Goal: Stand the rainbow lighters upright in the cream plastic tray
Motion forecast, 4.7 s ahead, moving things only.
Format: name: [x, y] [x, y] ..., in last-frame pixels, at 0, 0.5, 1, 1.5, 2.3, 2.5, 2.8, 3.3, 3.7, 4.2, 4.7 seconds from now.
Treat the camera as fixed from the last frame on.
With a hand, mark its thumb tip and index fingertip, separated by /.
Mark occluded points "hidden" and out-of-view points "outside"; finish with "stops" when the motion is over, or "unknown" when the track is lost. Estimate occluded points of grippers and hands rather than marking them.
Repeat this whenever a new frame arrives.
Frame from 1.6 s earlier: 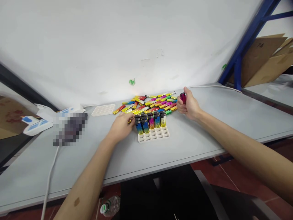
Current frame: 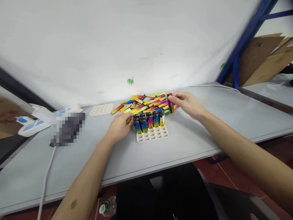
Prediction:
magenta and gold lighter: [170, 104] [152, 123] stops
blue and gold lighter: hidden [178, 99] [178, 99] [179, 98] [179, 96] [185, 94] [185, 92] [182, 95] stops
right hand: [169, 96]/[173, 102] [152, 129]/[151, 125] [156, 114]/[154, 110] [180, 100]/[182, 98] [183, 94]/[184, 93] [186, 85]/[187, 85] [177, 91]/[180, 93] [182, 84]/[178, 98] [179, 87]/[181, 99] [182, 86]/[184, 97] [180, 89]/[183, 98]

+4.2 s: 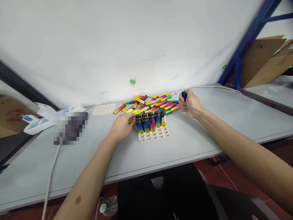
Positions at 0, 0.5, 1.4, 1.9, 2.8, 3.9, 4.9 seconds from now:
blue and gold lighter: [185, 97] [183, 97] [169, 120] [160, 122] [161, 123] [158, 122] [158, 122]
right hand: [184, 87]/[185, 98] [182, 90]/[184, 99] [172, 115]/[171, 110] [160, 122]/[161, 117] [163, 121]/[165, 118] [178, 110]/[175, 108] [182, 109]/[180, 106]

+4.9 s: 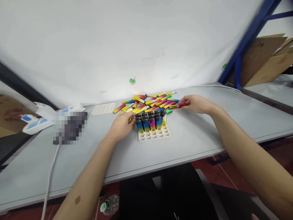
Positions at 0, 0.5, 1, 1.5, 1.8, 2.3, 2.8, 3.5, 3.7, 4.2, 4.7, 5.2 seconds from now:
red and gold lighter: [183, 105] [185, 97] [182, 98] [184, 97] [184, 98] [177, 102] [171, 118] [167, 120] stops
green and gold lighter: [168, 112] [168, 112] [168, 112] [168, 112] [168, 112] [168, 112] [168, 112] [168, 112] [168, 112] [168, 112] [173, 109] [179, 103]
right hand: [182, 108]/[180, 105] [183, 86]/[183, 90] [180, 89]/[183, 101] [182, 86]/[185, 100] [180, 89]/[185, 100] [175, 92]/[174, 100] [176, 116]/[174, 113] [169, 120]/[171, 116] [167, 122]/[171, 119] [174, 111]/[174, 110] [173, 107]/[175, 105] [174, 94]/[175, 103]

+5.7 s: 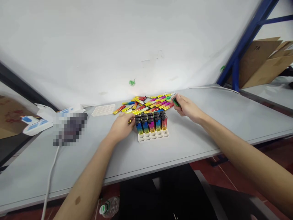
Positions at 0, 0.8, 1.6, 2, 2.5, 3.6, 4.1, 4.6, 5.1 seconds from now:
green and gold lighter: [177, 103] [184, 101] [172, 112] [143, 130] [141, 130] stops
blue and gold lighter: [173, 102] [173, 102] [173, 102] [173, 102] [173, 102] [177, 99] [181, 95] [179, 97] [180, 98]
right hand: [175, 93]/[174, 104] [181, 90]/[183, 102] [168, 108]/[168, 106] [141, 134]/[144, 128] [140, 133]/[140, 128] [178, 94]/[180, 95] [174, 92]/[179, 93] [180, 85]/[178, 101] [178, 88]/[180, 100]

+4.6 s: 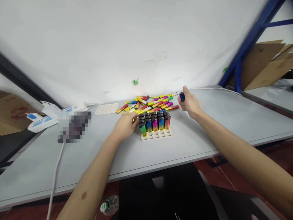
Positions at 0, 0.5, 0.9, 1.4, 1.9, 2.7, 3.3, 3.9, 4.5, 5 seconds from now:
blue and gold lighter: [182, 97] [183, 98] [182, 98] [179, 102] [174, 101] [150, 127] stops
red and gold lighter: [174, 108] [174, 108] [174, 108] [174, 108] [174, 108] [174, 108] [174, 108] [174, 107] [184, 96] [179, 98]
right hand: [183, 85]/[181, 100] [182, 88]/[184, 100] [181, 90]/[183, 101] [179, 88]/[175, 100] [174, 97]/[177, 96] [152, 128]/[147, 127] [149, 126]/[150, 127] [175, 110]/[174, 109] [181, 87]/[180, 91] [181, 87]/[177, 98]

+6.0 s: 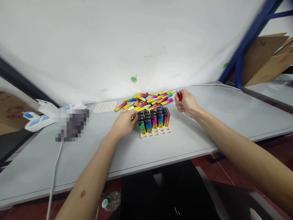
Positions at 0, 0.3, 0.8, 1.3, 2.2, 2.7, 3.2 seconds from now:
red and gold lighter: [179, 97] [180, 97] [183, 101] [157, 124] stops
right hand: [177, 91]/[180, 99] [178, 89]/[179, 99] [182, 96]/[178, 98] [156, 130]/[157, 122] [158, 123]/[156, 124] [170, 105]/[166, 101] [173, 107]/[172, 104]

